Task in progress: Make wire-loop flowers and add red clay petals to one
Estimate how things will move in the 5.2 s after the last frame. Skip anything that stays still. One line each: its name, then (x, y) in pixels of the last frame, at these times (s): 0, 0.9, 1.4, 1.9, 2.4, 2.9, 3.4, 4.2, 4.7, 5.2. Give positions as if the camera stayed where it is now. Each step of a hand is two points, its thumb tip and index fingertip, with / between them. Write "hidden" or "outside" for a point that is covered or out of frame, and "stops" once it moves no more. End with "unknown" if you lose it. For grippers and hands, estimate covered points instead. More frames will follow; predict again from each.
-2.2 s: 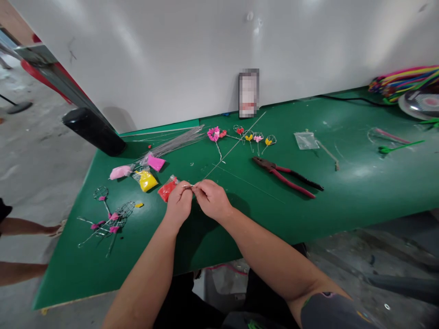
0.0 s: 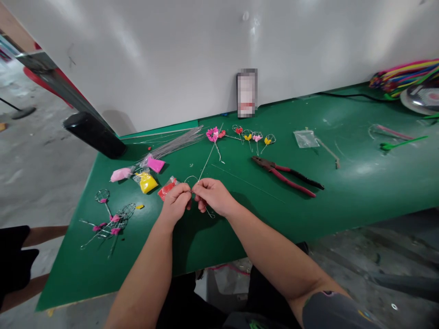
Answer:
left hand: (189, 196)/(188, 201) (189, 190)/(190, 190) (190, 189)/(189, 186) (190, 189)/(187, 189) (184, 188)/(182, 192) (188, 190)/(189, 192) (192, 192)/(195, 189) (191, 189)/(190, 193) stops
right hand: (192, 189)/(196, 193) (190, 185)/(193, 190) (200, 177)/(200, 178) (198, 178)/(198, 180) (199, 186)/(196, 185) (195, 186)/(192, 179) (194, 184)/(189, 178) (200, 187)/(205, 190) (200, 186)/(207, 193) (203, 188)/(205, 195)

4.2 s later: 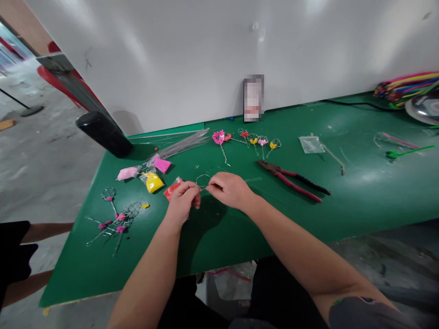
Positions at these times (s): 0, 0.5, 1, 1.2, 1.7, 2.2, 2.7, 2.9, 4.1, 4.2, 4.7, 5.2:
left hand: (199, 189)/(198, 193) (199, 190)/(197, 192) (200, 192)/(198, 193) (201, 191)/(199, 191) (199, 192)/(199, 195) (195, 190)/(197, 196) (197, 191)/(200, 191) (198, 190)/(199, 192) (206, 188)/(204, 188) (199, 185)/(198, 184) (169, 177)/(171, 178) (174, 177)/(176, 182)
right hand: (208, 187)/(212, 191) (207, 186)/(214, 194) (210, 188)/(212, 195) (210, 189)/(213, 196) (207, 193)/(211, 201) (206, 198)/(204, 200) (202, 198)/(205, 204) (202, 194)/(205, 198) (208, 187)/(207, 189) (209, 187)/(210, 189) (210, 185)/(212, 187) (207, 188)/(208, 190)

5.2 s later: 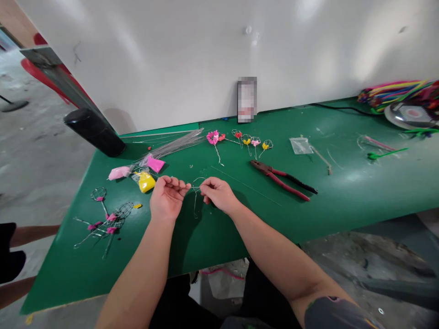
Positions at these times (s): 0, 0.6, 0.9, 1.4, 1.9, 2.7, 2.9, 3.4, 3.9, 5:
thin silver wire with loop: (196, 188) (202, 186) (200, 186) (197, 186) (197, 188) (195, 181) (197, 184) (195, 184) (177, 177) (183, 185)
left hand: (168, 177)/(169, 182) (157, 174)/(173, 181) (150, 175)/(162, 186) (184, 194)/(183, 201) (180, 181)/(180, 182) (200, 186)/(198, 190) (200, 191)/(196, 195) (197, 192)/(196, 194) (178, 186)/(175, 188) (181, 189)/(176, 191)
right hand: (201, 188)/(201, 190) (205, 184)/(207, 187) (205, 185)/(207, 187) (205, 186)/(207, 188) (201, 188)/(203, 190) (201, 188)/(202, 191) (202, 187)/(205, 190) (209, 183)/(211, 185) (211, 191)/(212, 192) (221, 194)/(212, 198)

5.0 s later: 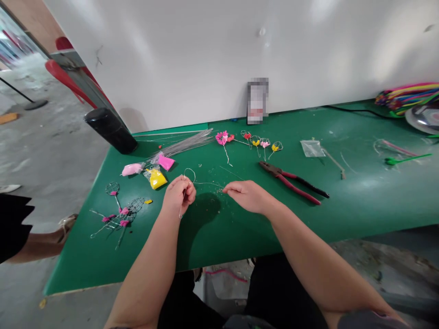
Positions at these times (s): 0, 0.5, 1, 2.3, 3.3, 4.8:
thin silver wire with loop: (194, 182) (199, 181) (199, 181) (204, 181) (207, 184) (199, 183)
left hand: (192, 186)/(188, 187) (198, 187)/(195, 191) (197, 186)/(196, 191) (205, 186)/(204, 190) (200, 189)/(202, 193) (190, 185)/(189, 189)
right hand: (231, 192)/(221, 196) (233, 188)/(226, 182) (203, 186)/(203, 193) (207, 184)/(210, 190) (218, 195)/(216, 197) (236, 176)/(243, 179)

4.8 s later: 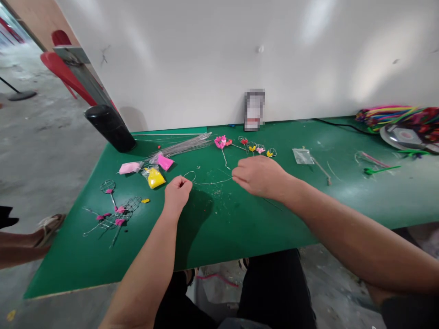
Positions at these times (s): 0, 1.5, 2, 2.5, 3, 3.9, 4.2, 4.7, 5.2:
thin silver wire with loop: (199, 183) (200, 184) (199, 180) (196, 184) (199, 182) (199, 181) (202, 185) (207, 187) (209, 188)
left hand: (190, 185)/(189, 189) (202, 195)/(198, 194) (203, 193)/(196, 193) (198, 188)/(190, 190) (201, 188)/(193, 191) (198, 187)/(191, 190) (198, 186)/(193, 188) (196, 187)/(197, 193) (196, 185)/(199, 190)
right hand: (235, 177)/(241, 181) (207, 187)/(202, 185) (208, 185)/(207, 191) (219, 205)/(219, 210) (208, 189)/(199, 182) (220, 186)/(220, 192) (227, 195)/(229, 200) (218, 206)/(223, 208) (222, 207)/(225, 210)

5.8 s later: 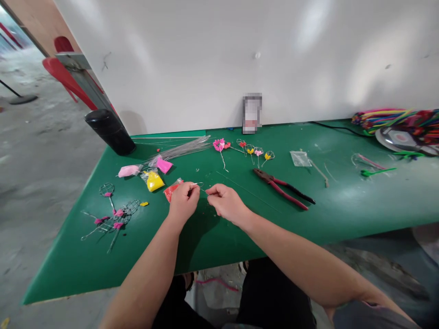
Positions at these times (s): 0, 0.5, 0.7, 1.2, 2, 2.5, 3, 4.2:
thin silver wire with loop: (203, 189) (204, 191) (206, 193) (205, 191) (210, 201) (212, 199) (210, 194) (210, 193)
left hand: (196, 189)/(198, 193) (198, 190)/(199, 194) (200, 193)/(200, 196) (200, 195)/(201, 197) (206, 205)/(203, 211) (210, 209)/(209, 214) (208, 201)/(207, 204) (206, 192)/(207, 193)
right hand: (209, 201)/(206, 196) (213, 205)/(207, 197) (218, 207)/(215, 203) (228, 201)/(227, 205) (213, 193)/(211, 200) (204, 184)/(207, 186) (213, 189)/(214, 190) (219, 206)/(222, 204)

